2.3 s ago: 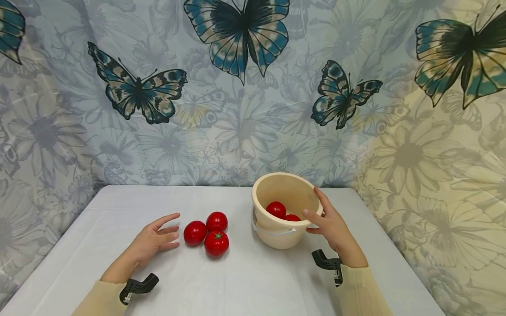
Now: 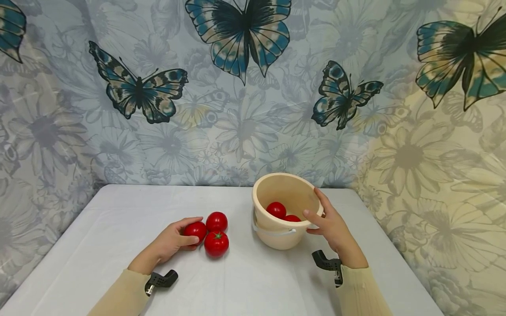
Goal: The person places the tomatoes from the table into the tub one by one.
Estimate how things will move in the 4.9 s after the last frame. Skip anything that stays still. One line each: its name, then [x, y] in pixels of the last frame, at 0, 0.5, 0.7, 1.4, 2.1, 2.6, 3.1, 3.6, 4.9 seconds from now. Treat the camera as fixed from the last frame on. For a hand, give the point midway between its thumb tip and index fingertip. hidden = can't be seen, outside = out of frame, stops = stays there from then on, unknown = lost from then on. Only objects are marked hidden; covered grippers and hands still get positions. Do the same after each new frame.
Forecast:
red tomato: [195, 233] [194, 233] [193, 233] [192, 231] [190, 229] [193, 226] [209, 212] [226, 199] [269, 184]
left hand: [207, 230] [206, 230] [204, 229] [201, 226] [201, 224] [204, 221] [219, 207] [237, 193] [282, 180]

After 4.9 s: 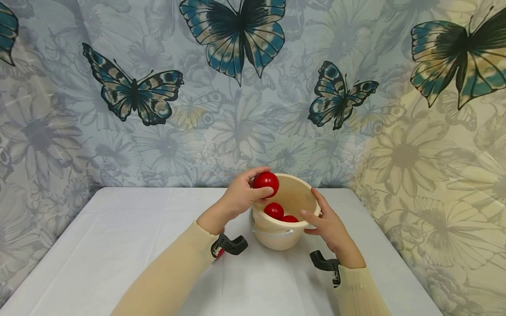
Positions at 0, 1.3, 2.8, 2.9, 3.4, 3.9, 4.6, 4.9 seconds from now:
red tomato: [266, 185] [265, 211] stops
left hand: [279, 180] [281, 180] [206, 221] [204, 228] [202, 243] [201, 247] [211, 249] [215, 249]

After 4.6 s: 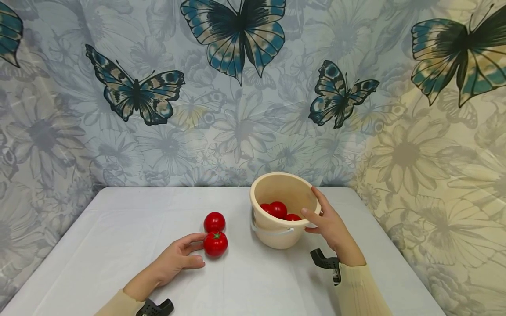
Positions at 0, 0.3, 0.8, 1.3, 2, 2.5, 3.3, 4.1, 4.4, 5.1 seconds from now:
red tomato with green stem: [215, 244] [220, 244] [229, 243] [240, 246] [245, 248] [244, 248] [242, 248] [224, 214] [229, 199] [254, 180]
left hand: [212, 248] [217, 248] [229, 247] [247, 245] [258, 249] [257, 249] [254, 246] [236, 210] [240, 195] [268, 176]

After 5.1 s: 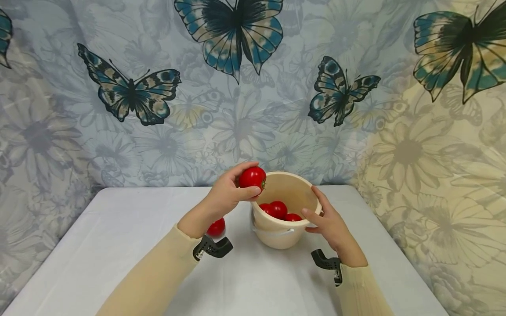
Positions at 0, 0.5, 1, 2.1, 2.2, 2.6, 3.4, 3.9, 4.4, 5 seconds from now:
red tomato with green stem: [253, 180] [274, 183] [295, 196] [288, 203] stops
left hand: [266, 176] [288, 180] [294, 181] [270, 180] [267, 180] [246, 186] [187, 217] [189, 230] [197, 234] [212, 226]

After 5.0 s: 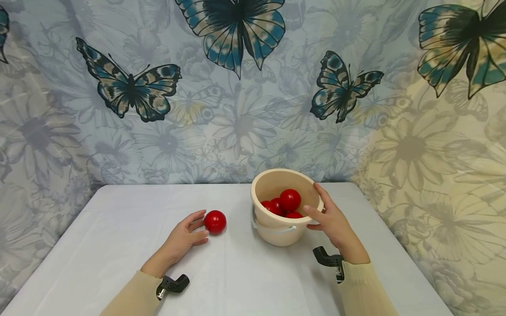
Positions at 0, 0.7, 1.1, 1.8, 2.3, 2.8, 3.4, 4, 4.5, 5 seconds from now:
red tomato: [215, 222] [218, 220] [220, 222] [219, 222] [219, 222] [220, 219] [230, 204] [248, 188] [268, 187] [276, 189]
left hand: [213, 223] [229, 217] [233, 219] [231, 220] [231, 220] [230, 215] [241, 200] [260, 184] [282, 183] [291, 185]

